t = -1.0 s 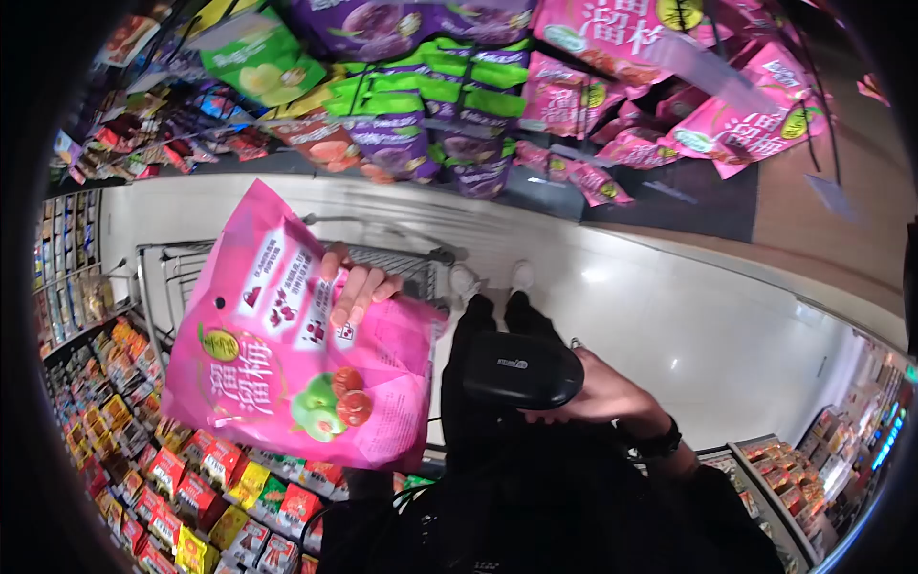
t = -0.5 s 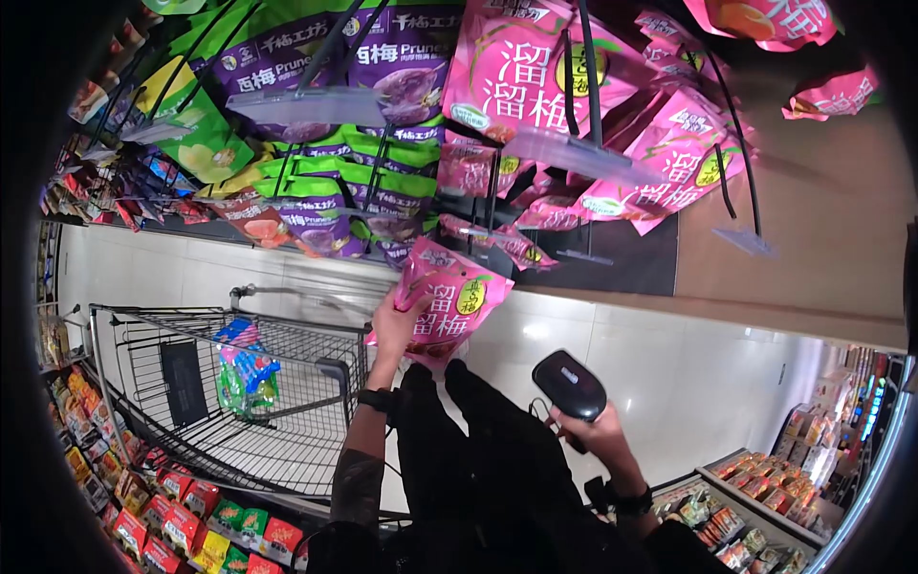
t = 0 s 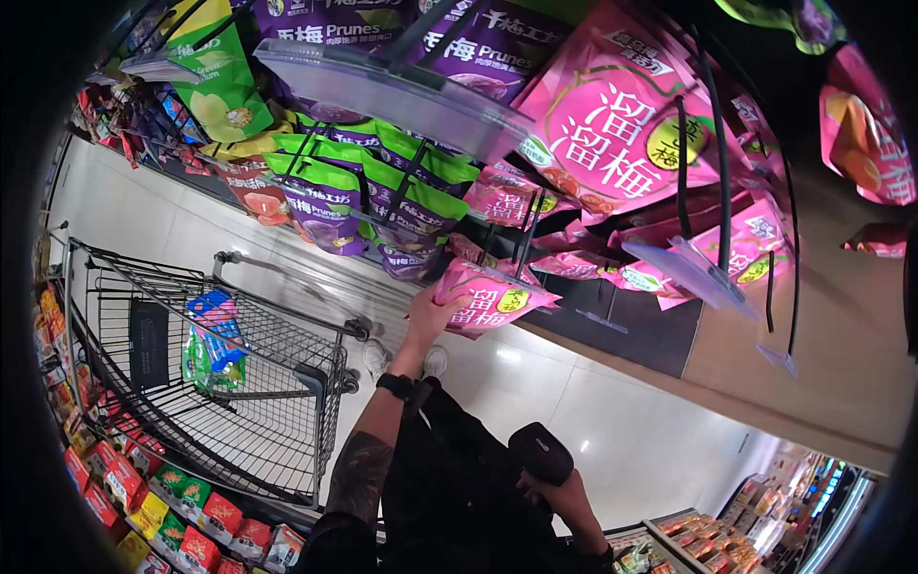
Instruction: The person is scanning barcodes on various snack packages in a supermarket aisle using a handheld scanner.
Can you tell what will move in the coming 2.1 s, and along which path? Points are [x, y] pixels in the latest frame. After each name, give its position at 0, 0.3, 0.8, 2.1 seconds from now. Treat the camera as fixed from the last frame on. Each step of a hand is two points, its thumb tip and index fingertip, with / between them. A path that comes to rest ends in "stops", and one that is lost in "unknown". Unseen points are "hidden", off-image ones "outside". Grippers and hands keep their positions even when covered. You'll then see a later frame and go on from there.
pink plum snack bag: [488, 300] [484, 292] [488, 295] [510, 225]
black handheld barcode scanner: [541, 453] [536, 442] [528, 438] [535, 452]
left hand: [469, 299]/[461, 284] [468, 289]/[460, 278] [468, 294]/[460, 283] [500, 224]/[489, 227]
right hand: [524, 475]/[525, 476] [521, 463]/[521, 465] [514, 458]/[515, 461] [521, 471]/[521, 474]

